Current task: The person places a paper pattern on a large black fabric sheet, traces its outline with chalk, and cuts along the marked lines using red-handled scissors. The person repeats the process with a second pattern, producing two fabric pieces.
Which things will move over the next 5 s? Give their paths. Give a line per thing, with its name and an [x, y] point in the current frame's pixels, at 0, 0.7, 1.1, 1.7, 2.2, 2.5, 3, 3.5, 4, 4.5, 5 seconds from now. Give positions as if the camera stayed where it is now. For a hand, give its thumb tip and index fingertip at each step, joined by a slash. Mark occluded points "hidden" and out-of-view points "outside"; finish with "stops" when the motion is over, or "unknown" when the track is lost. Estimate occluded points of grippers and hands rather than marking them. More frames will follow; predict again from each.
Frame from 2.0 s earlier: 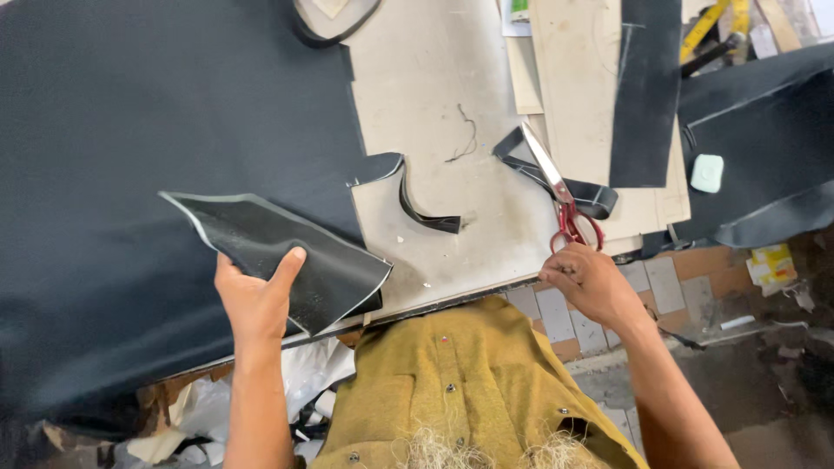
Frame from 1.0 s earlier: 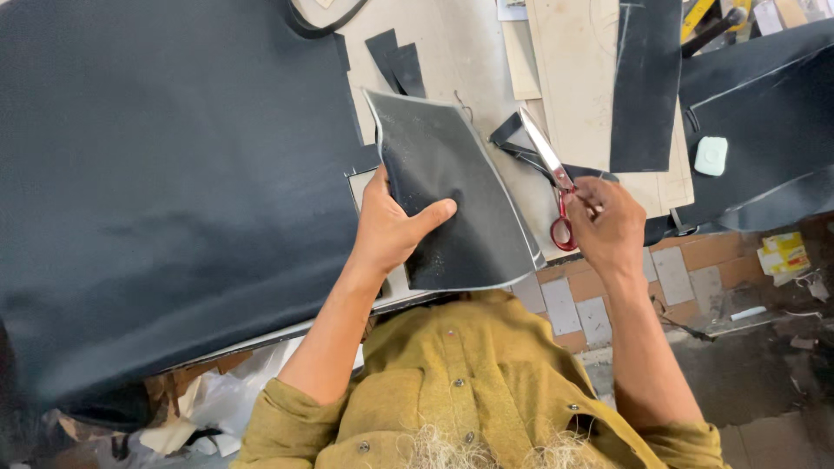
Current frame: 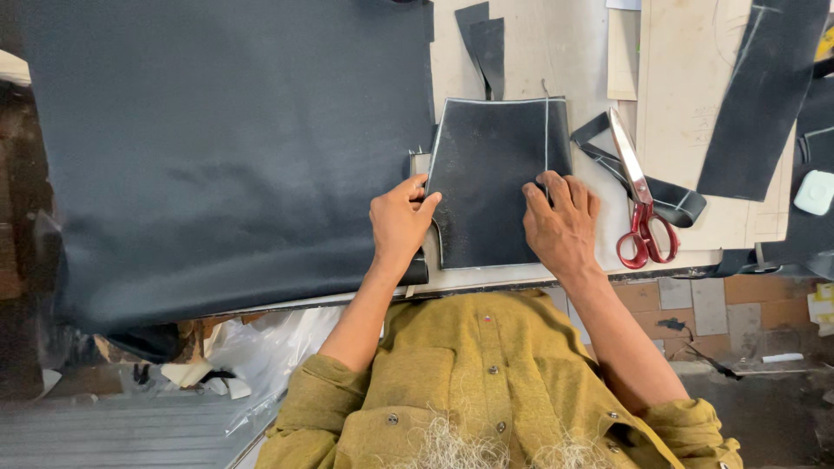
red-handled scissors: [642, 206] [642, 206] [642, 206] [642, 206] [615, 184] [616, 184] [564, 310] [544, 284] [538, 273] [540, 242] [545, 222]
short chalk-marked black fabric piece: [498, 180] [497, 183] [496, 182] [471, 165] stops
forked black fabric scrap: [482, 46] [482, 46] [482, 46] [352, 115] [356, 125] stops
left hand: [438, 197]/[424, 175] [436, 188]/[428, 192] [437, 187]/[436, 171] [431, 111]/[423, 60] [505, 198]/[496, 143] [508, 193]/[497, 137] [509, 185]/[498, 133] [505, 179]/[493, 131] [500, 174]/[492, 129] [498, 170]/[493, 129] [497, 168]/[494, 128]
right hand: [531, 205]/[527, 188] [531, 207]/[526, 190] [531, 215]/[523, 191] [519, 213]/[511, 187] [600, 216]/[606, 199] [603, 221]/[623, 226] [553, 341]/[561, 349] [515, 308]/[532, 319] [503, 292]/[518, 313] [499, 266]/[510, 281] [493, 233]/[511, 264]

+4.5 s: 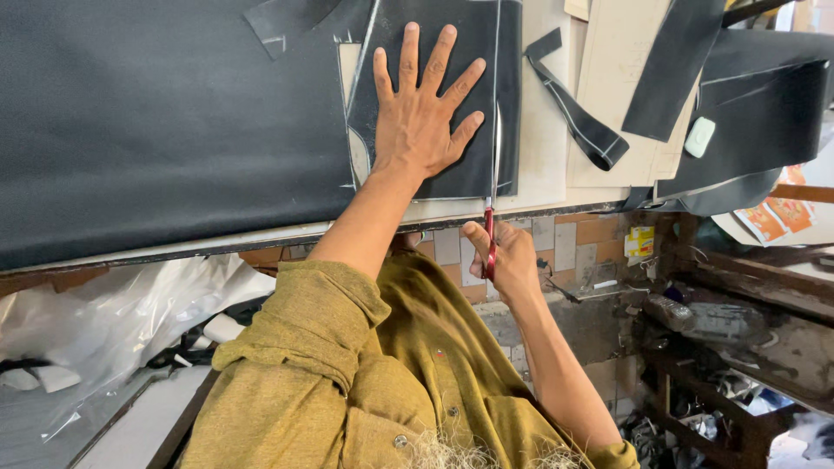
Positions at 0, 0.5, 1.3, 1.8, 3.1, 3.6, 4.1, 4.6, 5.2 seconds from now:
red-handled scissors: [491, 201] [497, 180] [499, 150] [502, 128] [688, 132] stops
short chalk-marked black fabric piece: [437, 98] [437, 98] [437, 98] [437, 98] [437, 98] [553, 108] [639, 167] [584, 192] [588, 189]
left hand: [481, 115]/[482, 62] [481, 112]/[483, 61] [483, 111]/[487, 59] [483, 111]/[486, 59] [492, 101]/[494, 37] [532, 95]/[498, 29] [666, 183]/[638, 151] [617, 214]/[585, 191] [613, 217]/[577, 176]
right hand: [468, 225]/[472, 241] [473, 189]/[482, 225] [474, 160]/[486, 195] [478, 127]/[495, 171] [495, 135]/[527, 130] [599, 130]/[627, 96] outside outside unknown

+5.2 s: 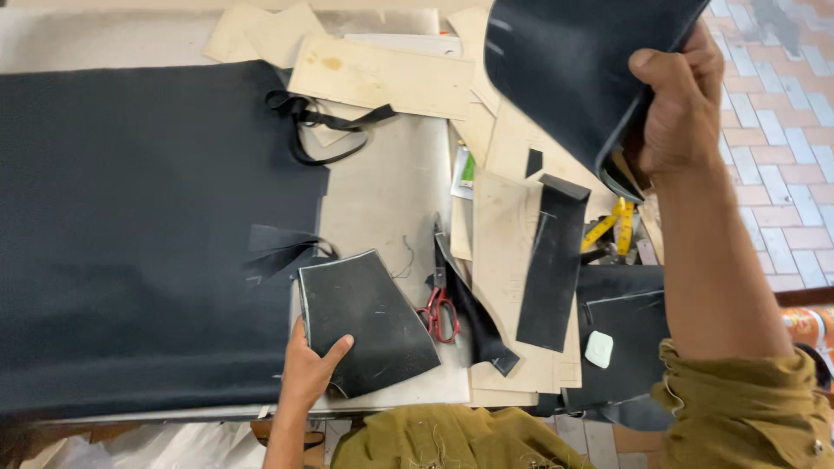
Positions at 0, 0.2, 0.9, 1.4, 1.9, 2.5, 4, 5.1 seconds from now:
short chalk-marked black fabric piece: [365, 323] [318, 331] [308, 328] [308, 330] [301, 326] [297, 323] [300, 306] [659, 100]
long black fabric panel with chalk notches: [586, 72] [496, 118] [408, 246] [436, 138] [442, 170] [457, 168] [510, 99] [540, 114]
left hand: [350, 339]/[326, 310] [291, 348]/[272, 324] [278, 341]/[258, 324] [279, 342]/[258, 325] [277, 335]/[260, 322] [275, 334]/[256, 317] [282, 317]/[263, 308] [613, 110]/[597, 74]
right hand: [641, 68]/[636, 19] [541, 106]/[513, 53] [395, 199]/[395, 187] [455, 159]/[462, 150] [505, 214]/[476, 211] [489, 207]/[506, 198] [582, 65]/[602, 63] [689, 100]/[686, 99]

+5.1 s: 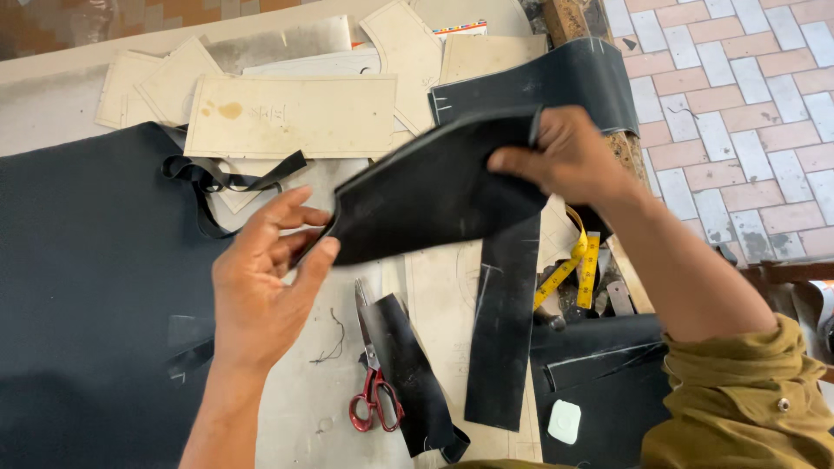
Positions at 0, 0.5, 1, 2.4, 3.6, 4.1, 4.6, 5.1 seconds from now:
red-handled scissors: [373, 371] [373, 371] [373, 371] [120, 465] outside stops
short chalk-marked black fabric piece: [437, 186] [498, 95] [398, 248] stops
long wide black fabric strip: [503, 319] [503, 319] [503, 319] [503, 319] [490, 348] [417, 415] [332, 435] [332, 435]
black fabric offcut band: [410, 371] [410, 371] [410, 371] [410, 371] [410, 371] [392, 409] [365, 450] [269, 369]
stained paper pattern with curved cutout: [443, 300] [443, 300] [443, 300] [443, 300] [443, 300] [443, 300] [443, 300] [411, 332]
left hand: [336, 248]/[321, 200] [280, 434]/[274, 410] [142, 458]/[122, 443] [119, 382]/[120, 373] [259, 439]/[249, 418] [375, 422]/[366, 384] [354, 409]/[365, 396] [266, 367]/[263, 345]
right hand: [494, 162]/[495, 158] [564, 74]/[583, 59] [421, 292]/[428, 266] [160, 457]/outside [512, 423]/[534, 409] [470, 465]/[485, 451] [482, 466]/[499, 441] outside/[465, 456]

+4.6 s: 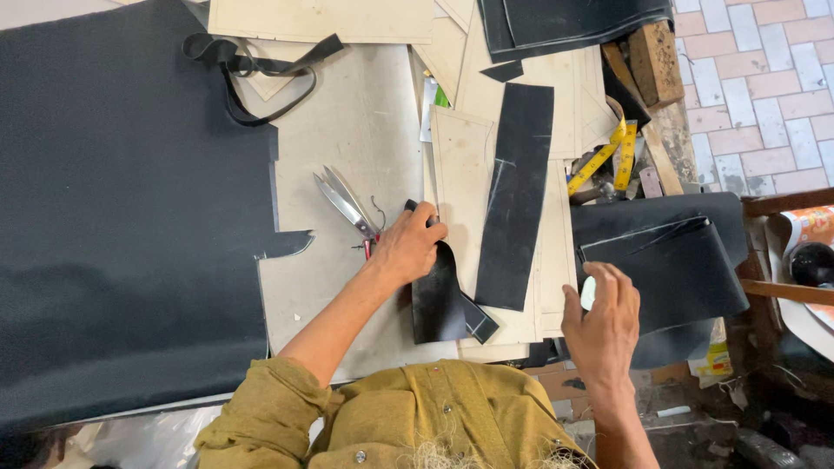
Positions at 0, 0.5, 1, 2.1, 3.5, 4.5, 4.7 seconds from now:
black fabric offcut band: [435, 287] [387, 161] [476, 114] stops
stained paper pattern with curved cutout: [461, 182] [472, 198] [425, 231] [341, 246] [311, 241] [368, 232] [391, 276]
rectangular paper pattern: [550, 248] [550, 248] [550, 248] [550, 248] [559, 207] [466, 211] [416, 194]
left hand: [431, 246]/[442, 235] [366, 179]/[369, 152] [378, 215]/[403, 204] [289, 240]/[283, 218] [267, 240]/[264, 219] [319, 207]/[318, 187] [362, 195]/[349, 175]
right hand: [568, 289]/[589, 267] [515, 316]/[534, 295] [506, 294]/[499, 282] [491, 286]/[497, 274] [579, 258]/[636, 241] [535, 251]/[533, 239] [492, 226]/[498, 210]

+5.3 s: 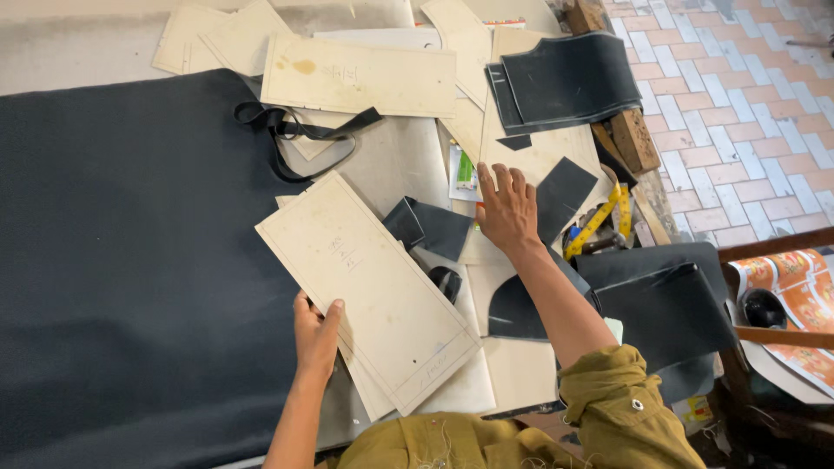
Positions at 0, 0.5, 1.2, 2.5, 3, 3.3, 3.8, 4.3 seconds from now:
stained paper pattern with curved cutout: [369, 384] [373, 396] [376, 376] [356, 347] [445, 319] stops
rectangular paper pattern: [367, 289] [357, 279] [379, 266] [354, 236] [302, 363] stops
pale paper pattern with curved cutout: [461, 46] [461, 46] [461, 36] outside [418, 192] [330, 374] outside outside
left hand: [340, 302]/[318, 283] [336, 301]/[316, 284] [352, 295]/[330, 284] [317, 255]/[289, 239] [331, 329]/[350, 271] [238, 454]/[222, 416] outside outside
right hand: [481, 212]/[483, 164] [502, 182]/[494, 149] [494, 81]/[492, 69] outside [538, 258]/[548, 235] [423, 372]/[429, 350] [291, 466]/[301, 452] outside/[297, 450]

